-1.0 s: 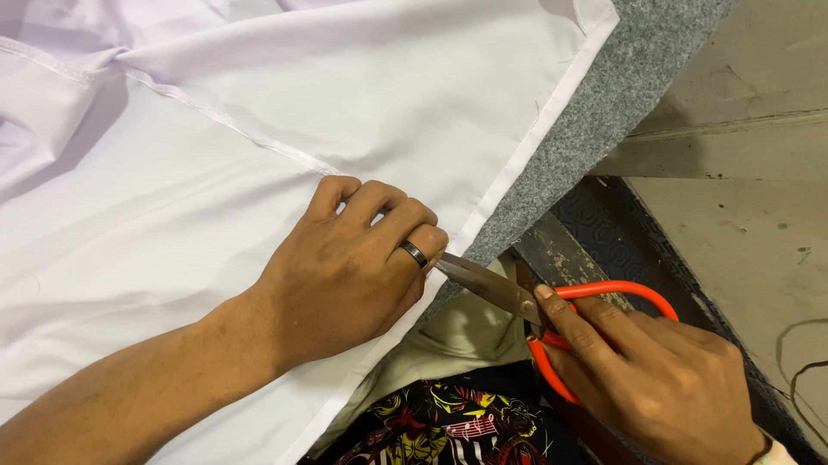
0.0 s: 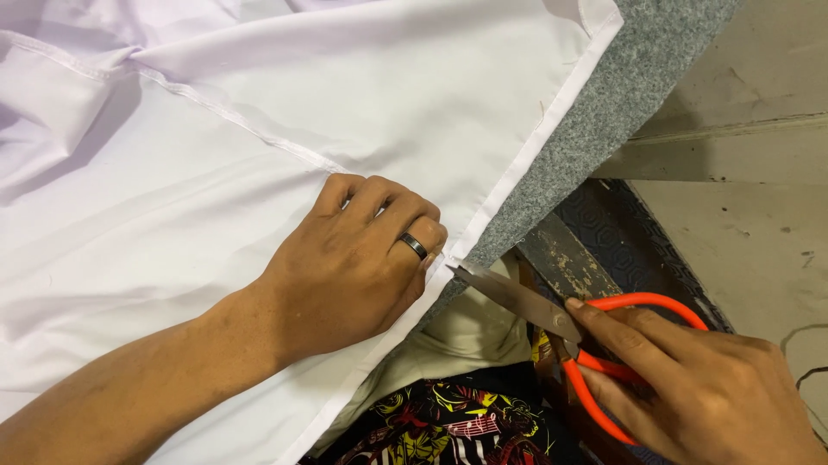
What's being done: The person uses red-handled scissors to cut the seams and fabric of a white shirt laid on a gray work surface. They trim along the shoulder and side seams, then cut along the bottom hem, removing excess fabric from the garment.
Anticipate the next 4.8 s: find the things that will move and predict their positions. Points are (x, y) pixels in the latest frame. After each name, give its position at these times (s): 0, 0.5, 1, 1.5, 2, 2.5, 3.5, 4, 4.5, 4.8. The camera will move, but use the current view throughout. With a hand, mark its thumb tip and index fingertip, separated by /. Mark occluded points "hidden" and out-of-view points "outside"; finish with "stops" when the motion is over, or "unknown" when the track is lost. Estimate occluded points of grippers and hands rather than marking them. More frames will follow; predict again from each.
red-handled scissors: (561, 324) (546, 326) (547, 326) (542, 325) (536, 316) (530, 316) (552, 323) (553, 323) (539, 315) (546, 315)
white shirt: (171, 207) (170, 204) (171, 204) (171, 205) (172, 205) (170, 207) (162, 210) (159, 210) (157, 210) (43, 257)
right hand: (588, 362)/(574, 300) (570, 364)/(561, 306) (574, 369)/(561, 305) (567, 357)/(558, 305) (561, 343)/(553, 298) (546, 346)/(542, 299) (573, 349)/(567, 302) (575, 349)/(570, 300) (556, 334)/(556, 295) (563, 345)/(562, 293)

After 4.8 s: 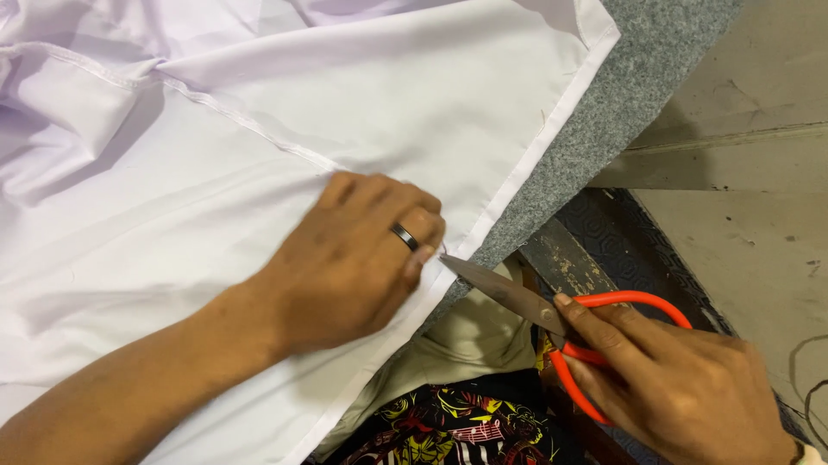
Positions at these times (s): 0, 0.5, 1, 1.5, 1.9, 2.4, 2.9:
red-handled scissors: (551, 319) (606, 292) (564, 291) (560, 451) outside (577, 266) (522, 266)
white shirt: (181, 212) (181, 212) (181, 212) (153, 299) (163, 297) (154, 348) (163, 345)
left hand: (427, 242)/(424, 245) (235, 218)/(248, 210) (368, 311)/(352, 311) (546, 206)/(512, 163) (533, 211)/(551, 201) (408, 347)/(428, 328) (387, 276)/(359, 253)
right hand: (568, 349)/(566, 297) (611, 334)/(618, 273) (573, 322)/(579, 280) outside/(549, 425) outside/(551, 447) (589, 298)/(584, 254) (547, 296)/(533, 251)

